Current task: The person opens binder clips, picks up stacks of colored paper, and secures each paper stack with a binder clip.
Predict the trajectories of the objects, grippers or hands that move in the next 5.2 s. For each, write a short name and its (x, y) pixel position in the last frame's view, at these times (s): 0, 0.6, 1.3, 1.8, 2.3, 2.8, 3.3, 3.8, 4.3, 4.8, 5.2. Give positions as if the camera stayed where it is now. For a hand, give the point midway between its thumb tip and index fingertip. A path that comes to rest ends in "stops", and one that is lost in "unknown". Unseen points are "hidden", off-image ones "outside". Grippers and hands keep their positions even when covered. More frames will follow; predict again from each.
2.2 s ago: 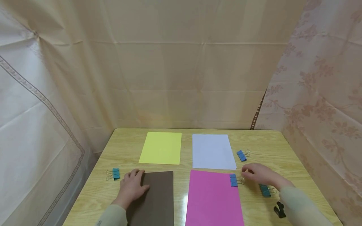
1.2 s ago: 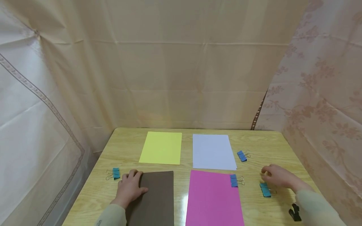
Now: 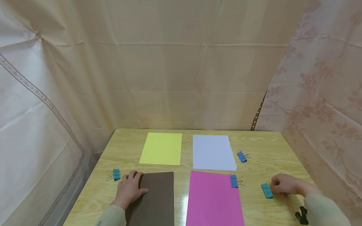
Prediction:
teal binder clip: (267, 191) (261, 185) (255, 179) stops
right hand: (274, 190) (268, 186) (261, 184) (260, 187) (263, 184) (258, 178) (258, 181) (257, 182) stops

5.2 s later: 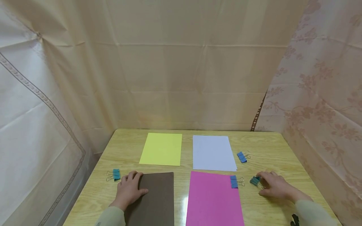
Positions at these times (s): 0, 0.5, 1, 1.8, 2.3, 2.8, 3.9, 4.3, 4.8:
teal binder clip: (255, 181) (255, 181) (254, 180) (255, 180) (255, 177) (253, 174) (251, 176) (250, 175) (249, 174)
left hand: (145, 182) (145, 182) (145, 182) (144, 182) (143, 183) (143, 184) (133, 175) stops
right hand: (257, 185) (256, 185) (256, 184) (258, 186) (259, 183) (256, 179) (254, 180) stops

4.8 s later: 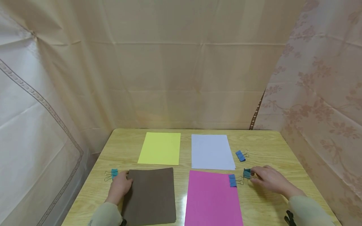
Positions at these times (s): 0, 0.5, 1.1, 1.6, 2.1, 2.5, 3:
teal binder clip: (247, 173) (246, 172) (243, 170) (238, 167) (230, 163) (222, 159) (215, 157)
brown paper stack: (150, 195) (151, 195) (151, 191) (155, 179) (161, 172) (163, 172) (165, 172)
left hand: (131, 176) (133, 176) (136, 171) (136, 162) (140, 156) (142, 156) (145, 155)
right hand: (250, 178) (250, 177) (247, 175) (243, 172) (236, 167) (228, 164) (221, 162)

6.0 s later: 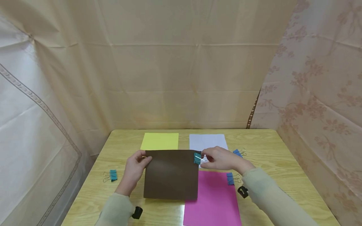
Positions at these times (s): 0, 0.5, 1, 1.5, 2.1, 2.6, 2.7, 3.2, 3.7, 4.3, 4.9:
teal binder clip: (197, 158) (198, 159) (198, 161) (195, 163) (184, 166) (182, 170) (182, 171) (181, 174) (180, 174) stops
brown paper stack: (171, 175) (171, 176) (171, 178) (168, 182) (158, 186) (156, 189) (156, 189) (156, 192) (156, 192) stops
left hand: (151, 157) (152, 158) (151, 159) (149, 161) (141, 165) (140, 168) (140, 169) (140, 171) (139, 172) (140, 174) (138, 171)
right hand: (202, 163) (202, 164) (202, 164) (204, 163) (218, 163) (226, 164) (228, 164) (233, 164) stops

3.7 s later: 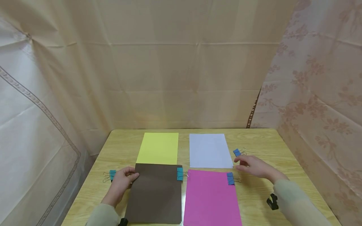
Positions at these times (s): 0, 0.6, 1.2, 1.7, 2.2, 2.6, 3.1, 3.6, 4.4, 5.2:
left hand: (139, 173) (140, 174) (138, 171) (132, 167) (120, 166) (114, 166) (112, 169) (112, 172) stops
right hand: (235, 165) (235, 166) (233, 166) (228, 161) (226, 159) (225, 160) (225, 162) (225, 164) (221, 164) (217, 165)

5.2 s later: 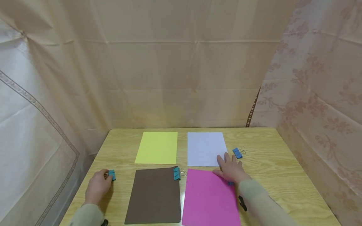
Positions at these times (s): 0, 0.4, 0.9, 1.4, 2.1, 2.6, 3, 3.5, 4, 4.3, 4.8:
left hand: (110, 172) (108, 173) (106, 175) (107, 177) (107, 177) (109, 179) (111, 181) (110, 176) (111, 172) (112, 173) (111, 175)

